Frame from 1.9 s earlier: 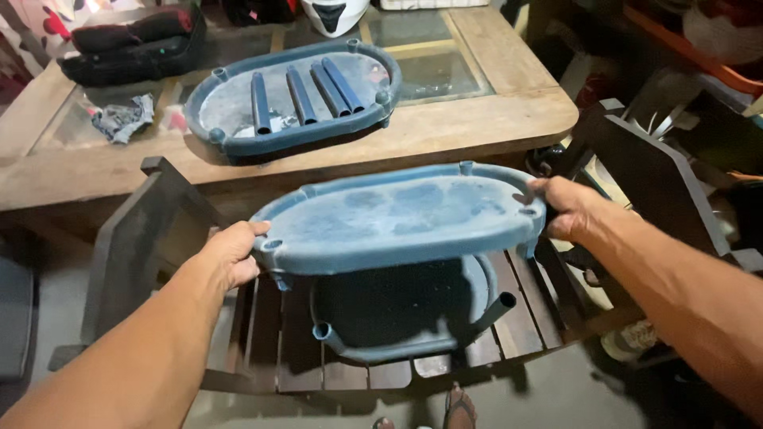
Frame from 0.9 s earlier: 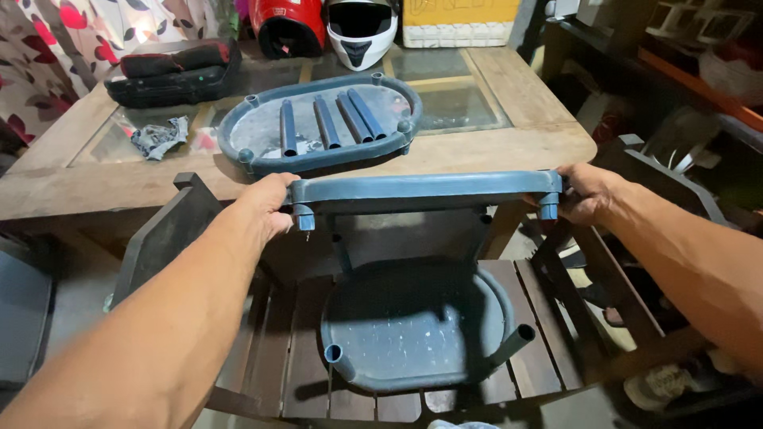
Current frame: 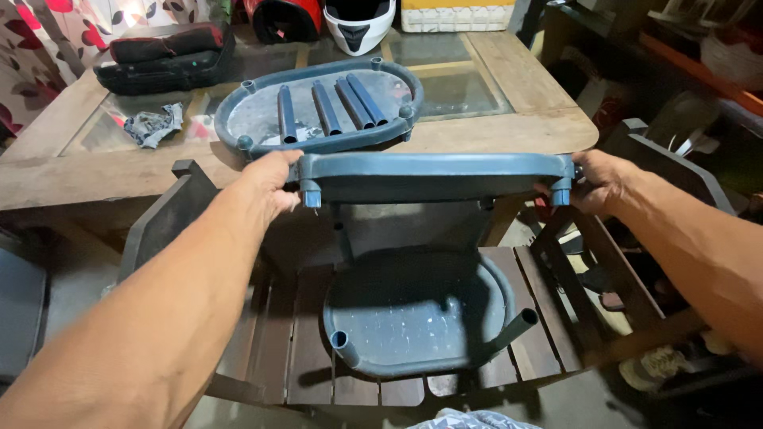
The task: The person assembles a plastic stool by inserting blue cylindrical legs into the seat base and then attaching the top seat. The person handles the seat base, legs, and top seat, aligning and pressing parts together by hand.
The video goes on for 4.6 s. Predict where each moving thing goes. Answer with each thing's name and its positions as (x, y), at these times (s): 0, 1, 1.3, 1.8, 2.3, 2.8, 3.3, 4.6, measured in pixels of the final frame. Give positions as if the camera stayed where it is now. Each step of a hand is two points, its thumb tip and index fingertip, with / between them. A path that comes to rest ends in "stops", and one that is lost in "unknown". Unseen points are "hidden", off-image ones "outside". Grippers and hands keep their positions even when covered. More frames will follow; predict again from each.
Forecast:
blue oval plastic seat tray: (434, 174) (425, 185) (429, 192) (428, 184) (430, 186) (431, 186) (432, 193) (430, 270)
left hand: (300, 148)/(302, 152) (291, 185)/(291, 186) (294, 189)/(297, 191) (292, 184)/(298, 188) (293, 186)/(300, 190) (295, 181)/(302, 185) (297, 192)/(305, 193) (334, 302)/(328, 307)
right hand: (560, 158)/(548, 176) (563, 151)/(552, 165) (563, 156)/(553, 171) (562, 146)/(548, 161) (567, 152)/(555, 167) (567, 156)/(550, 174) (574, 161)/(561, 173) (544, 284)/(538, 287)

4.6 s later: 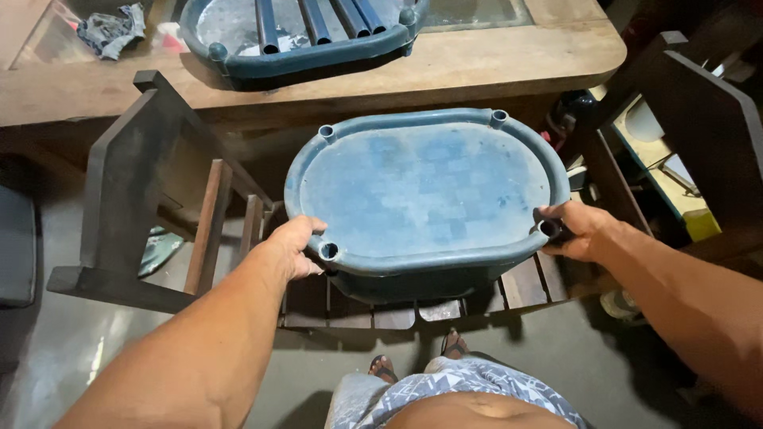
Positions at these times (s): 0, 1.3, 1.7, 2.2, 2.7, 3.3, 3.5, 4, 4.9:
left hand: (325, 221)/(319, 228) (330, 233)/(320, 237) (331, 234)/(325, 241) (326, 237)/(319, 247) (326, 233)/(314, 258) (327, 236)/(317, 260) stops
right hand: (543, 206)/(536, 210) (540, 217)/(535, 224) (539, 218)/(537, 228) (538, 217)/(534, 228) (534, 212)/(537, 229) (535, 219)/(529, 234) (535, 216)/(525, 230) (531, 224)/(521, 238) (525, 217)/(534, 236)

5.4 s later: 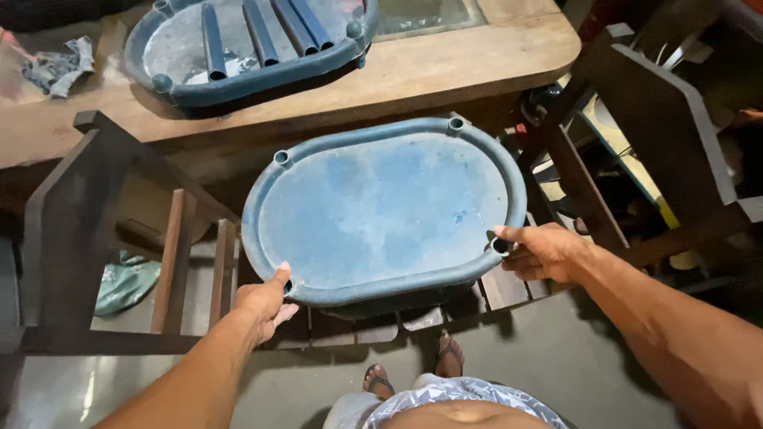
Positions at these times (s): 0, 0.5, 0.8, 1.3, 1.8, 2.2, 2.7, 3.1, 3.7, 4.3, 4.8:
blue oval plastic seat tray: (384, 211) (385, 210) (385, 212) (392, 211) (399, 205) (400, 206) (404, 211) (404, 211) (397, 213) stops
left hand: (286, 266)/(281, 290) (296, 267)/(282, 287) (301, 267)/(289, 288) (304, 270)/(294, 295) (305, 270)/(295, 294) (301, 274)/(292, 296) (301, 277)/(284, 302) (301, 277)/(288, 302) (254, 208)/(201, 215) (298, 232)/(238, 233) (301, 229)/(241, 231)
right hand: (497, 231)/(499, 249) (483, 239)/(525, 217) (477, 246)/(528, 207) (377, 227)/(391, 186) (328, 253)/(342, 219) (388, 223)/(397, 191) (496, 179)/(527, 161) (488, 172)/(523, 152) (492, 188)/(519, 172) (498, 180)/(531, 170) (495, 180)/(524, 174)

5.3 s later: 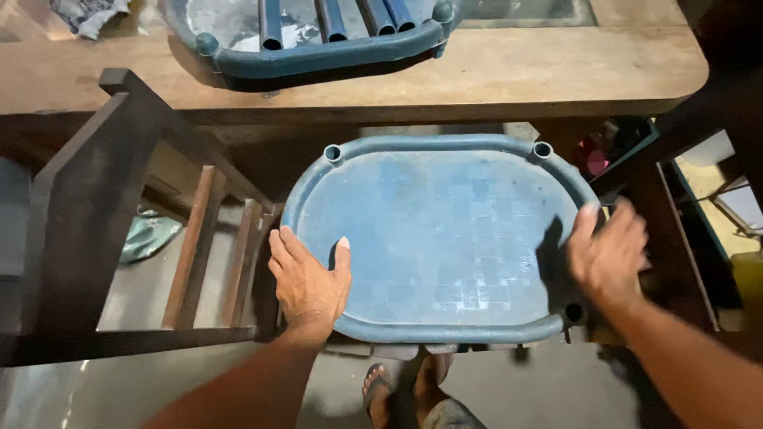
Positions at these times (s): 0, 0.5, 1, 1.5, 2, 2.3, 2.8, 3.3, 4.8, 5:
blue oval plastic seat tray: (444, 238) (453, 233) (461, 232) (455, 240) stops
blue cylindrical plastic leg: (399, 13) (399, 13) (399, 13) (399, 13) (399, 13) (399, 13) outside outside (425, 198) (426, 225)
left hand: (344, 242)/(278, 227) (346, 240)/(283, 225) (347, 239)/(284, 222) (352, 240)/(290, 224) (350, 248)/(288, 229) (361, 251)/(283, 226) (376, 268)/(286, 227) (375, 280)/(286, 225) (380, 181)/(318, 132) (400, 155)/(361, 150)
right hand: (583, 213)/(618, 203) (608, 136)/(630, 136) (554, 112)/(583, 100) (422, 33)/(425, 0) (406, 22)/(423, 0) (399, 23)/(419, 13) (408, 30)/(431, 19) (428, 14)/(446, 0) (484, 234)/(484, 223) (494, 266)/(497, 242)

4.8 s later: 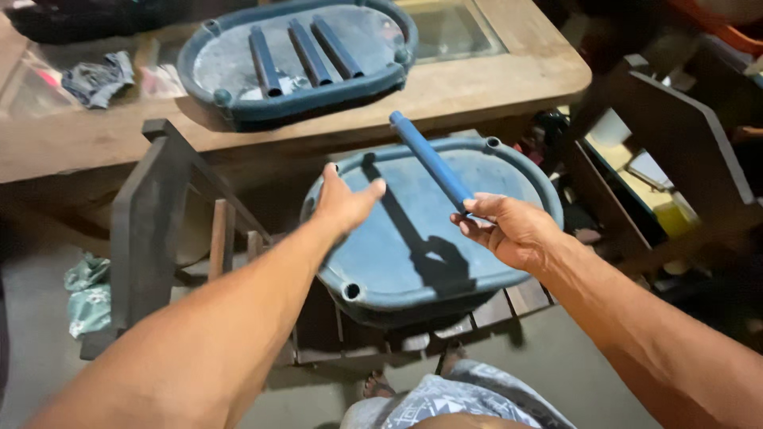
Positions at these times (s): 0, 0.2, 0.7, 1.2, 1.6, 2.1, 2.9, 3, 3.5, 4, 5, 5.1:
blue cylindrical plastic leg: (434, 164) (437, 187) (523, 192) (538, 190) (571, 177) (606, 178) (577, 186) (573, 188) (583, 185) (569, 176) (539, 172) (550, 150)
left hand: (384, 185)/(327, 161) (398, 162)/(362, 169) (422, 167)/(419, 158) (436, 182)/(437, 206) (480, 193)/(483, 205) (518, 204)/(502, 193) (472, 196)/(446, 185) (503, 202)/(476, 189) (483, 193)/(478, 194) (454, 173)/(452, 198) (467, 229)/(433, 206) (455, 257)/(419, 221)
right hand: (471, 204)/(469, 200) (483, 226)/(481, 214) (562, 202)/(549, 205) (575, 180)/(569, 200) (565, 173)/(553, 189) (537, 176)/(539, 191) (521, 170)/(523, 189) (518, 169)/(522, 189) (521, 169)/(527, 188) (515, 175)/(512, 185) (586, 141)/(580, 151) (601, 122)/(597, 129)

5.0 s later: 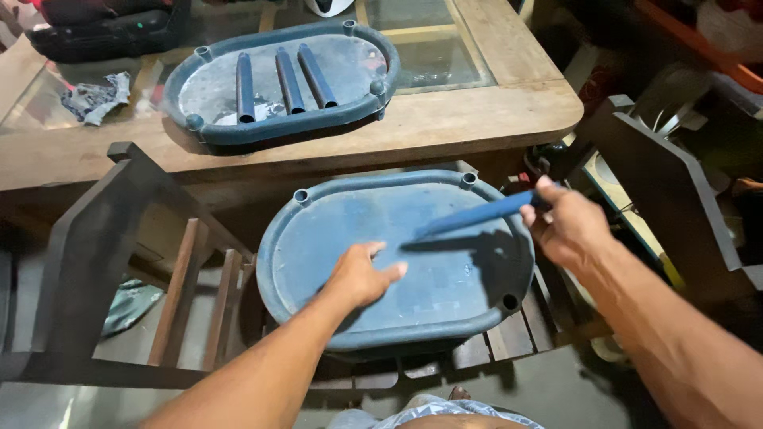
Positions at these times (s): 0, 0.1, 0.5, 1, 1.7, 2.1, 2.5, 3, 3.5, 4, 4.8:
blue cylindrical plastic leg: (489, 212) (502, 189) (516, 143) (490, 134) (480, 138) stops
left hand: (410, 267)/(383, 238) (398, 295)/(370, 253) (391, 325)/(359, 273) (389, 324)/(358, 272) (389, 323)/(359, 271) (391, 322)/(359, 269) (391, 324)/(359, 271) (392, 323)/(358, 271) stops
right hand: (544, 181)/(538, 191) (560, 162)/(557, 170) (541, 112)/(550, 114) (495, 106)/(512, 76) (484, 120)/(490, 78) (486, 121)/(494, 81) (501, 68)/(519, 55) outside/(510, 31) (494, 40)/(494, 70) outside (455, 52)/(484, 78)

